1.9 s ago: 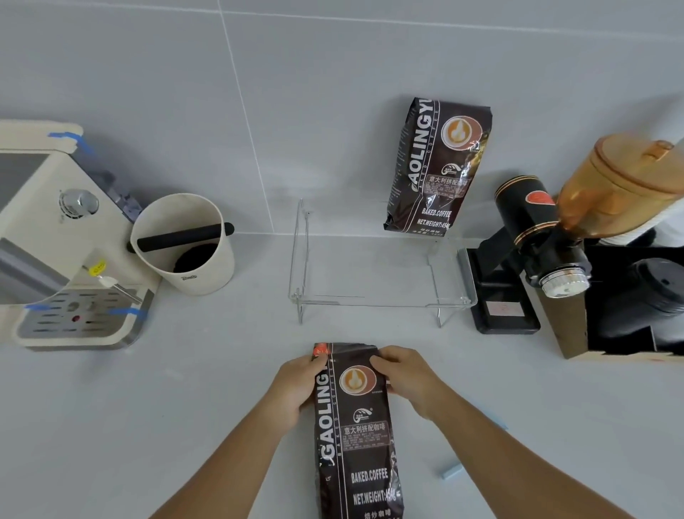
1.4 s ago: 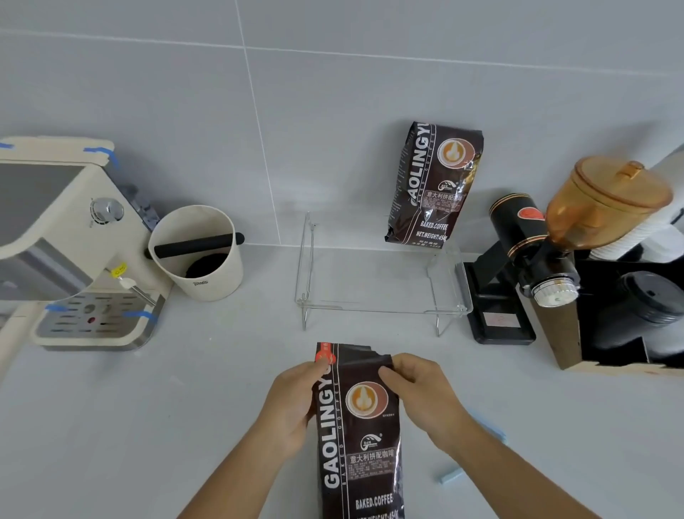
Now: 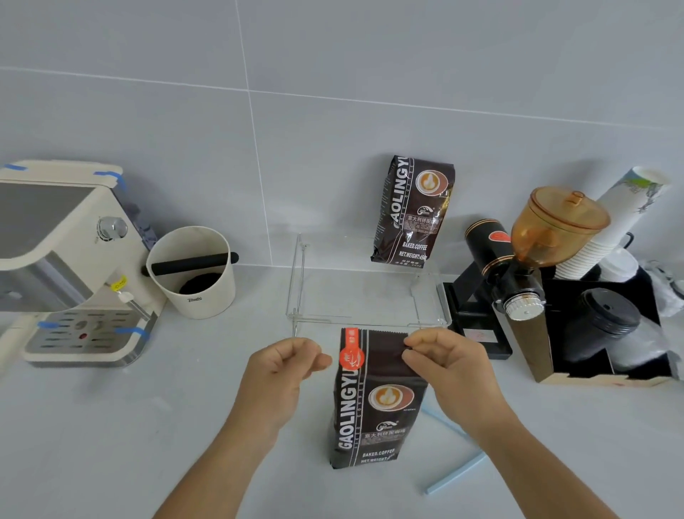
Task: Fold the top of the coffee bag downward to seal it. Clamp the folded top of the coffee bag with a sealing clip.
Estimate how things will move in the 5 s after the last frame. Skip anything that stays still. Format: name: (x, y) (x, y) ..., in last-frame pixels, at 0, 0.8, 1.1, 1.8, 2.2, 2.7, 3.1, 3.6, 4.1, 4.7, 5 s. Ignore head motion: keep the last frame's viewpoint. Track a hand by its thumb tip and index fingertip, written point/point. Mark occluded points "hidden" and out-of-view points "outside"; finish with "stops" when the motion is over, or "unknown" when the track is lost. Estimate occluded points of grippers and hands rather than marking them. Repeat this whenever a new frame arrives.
dark brown coffee bag: (376, 405) (375, 408) (374, 410) (370, 426) (372, 432) (374, 424) stops
light blue sealing clip: (460, 470) (460, 470) (460, 470) (460, 470) (460, 470) (460, 470) (460, 470) (467, 470) (483, 435) (453, 402) (418, 418)
left hand: (315, 347)/(327, 356) (358, 353)/(362, 354) (357, 360)/(364, 352) (359, 395)/(366, 373) (357, 397)/(368, 390) (346, 389)/(358, 388) (347, 385)/(359, 386) (348, 391)/(365, 390) (342, 389)/(357, 387) stops
right hand: (407, 357)/(406, 350) (399, 363)/(395, 366) (400, 362)/(397, 368) (385, 407)/(376, 388) (392, 398)/(379, 396) (412, 394)/(401, 387) (463, 407)/(454, 397) (484, 447)/(481, 458) (490, 433)/(486, 440) (442, 382)/(437, 381) (423, 376)/(414, 378)

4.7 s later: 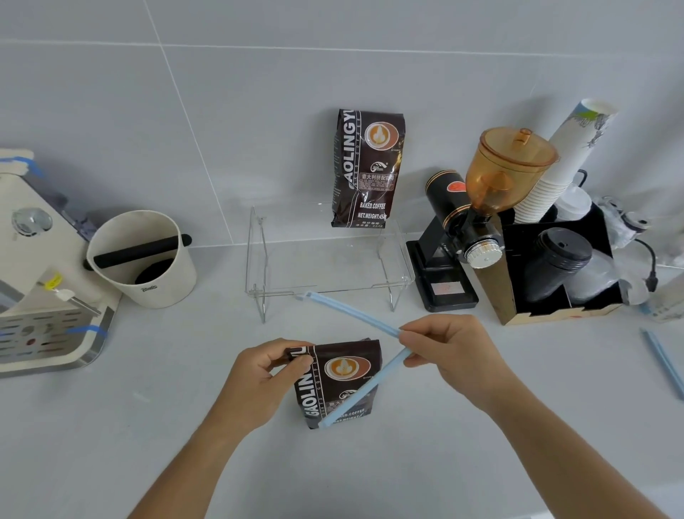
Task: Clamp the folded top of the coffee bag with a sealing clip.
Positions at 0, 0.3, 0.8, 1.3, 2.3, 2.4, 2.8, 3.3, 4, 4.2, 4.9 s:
dark brown coffee bag: (338, 383) (338, 382) (335, 380) (331, 384) (333, 384) (332, 385) (331, 385) (332, 386) (333, 385) (333, 386) (336, 368)
light blue sealing clip: (374, 353) (343, 375) (335, 382) (307, 354) (311, 351) (310, 353) (308, 352) (309, 353) (314, 351) (316, 357) (322, 335)
left hand: (304, 360)/(316, 353) (305, 356)/(316, 350) (305, 353)/(314, 347) (308, 358)/(311, 353) (295, 369)/(288, 346) (296, 369)/(282, 349) (289, 369)/(266, 360) (293, 372)/(267, 367) (300, 370)/(301, 352) (311, 403)/(308, 367) (303, 395)/(304, 364)
right hand: (402, 337)/(397, 336) (383, 333)/(374, 337) (380, 337)/(365, 339) (376, 361)/(363, 344) (379, 360)/(372, 349) (380, 362)/(371, 350) (379, 357)/(370, 348) (374, 353)/(370, 352) (369, 366)/(361, 327) (360, 381)/(353, 343) (365, 383)/(351, 369)

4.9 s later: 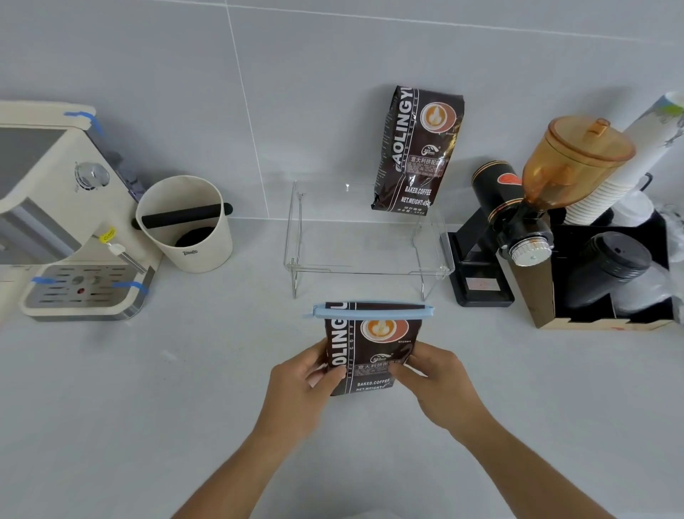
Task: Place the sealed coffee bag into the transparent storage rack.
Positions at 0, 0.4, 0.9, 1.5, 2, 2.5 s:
dark brown coffee bag: (370, 349) (361, 279) (350, 180) (342, 142) (337, 148) (338, 150)
light blue sealing clip: (372, 312) (361, 230) (349, 121) (342, 92) (336, 94) (335, 92)
left hand: (335, 371)/(338, 341) (326, 308)/(329, 278) (312, 209)/(317, 179) (312, 151)/(319, 132) (314, 160)/(316, 139) (314, 159)/(317, 145)
right hand: (397, 367)/(385, 351) (396, 302)/(382, 279) (379, 202)/(367, 184) (362, 156)/(354, 142) (358, 157)/(350, 135) (360, 167)/(354, 143)

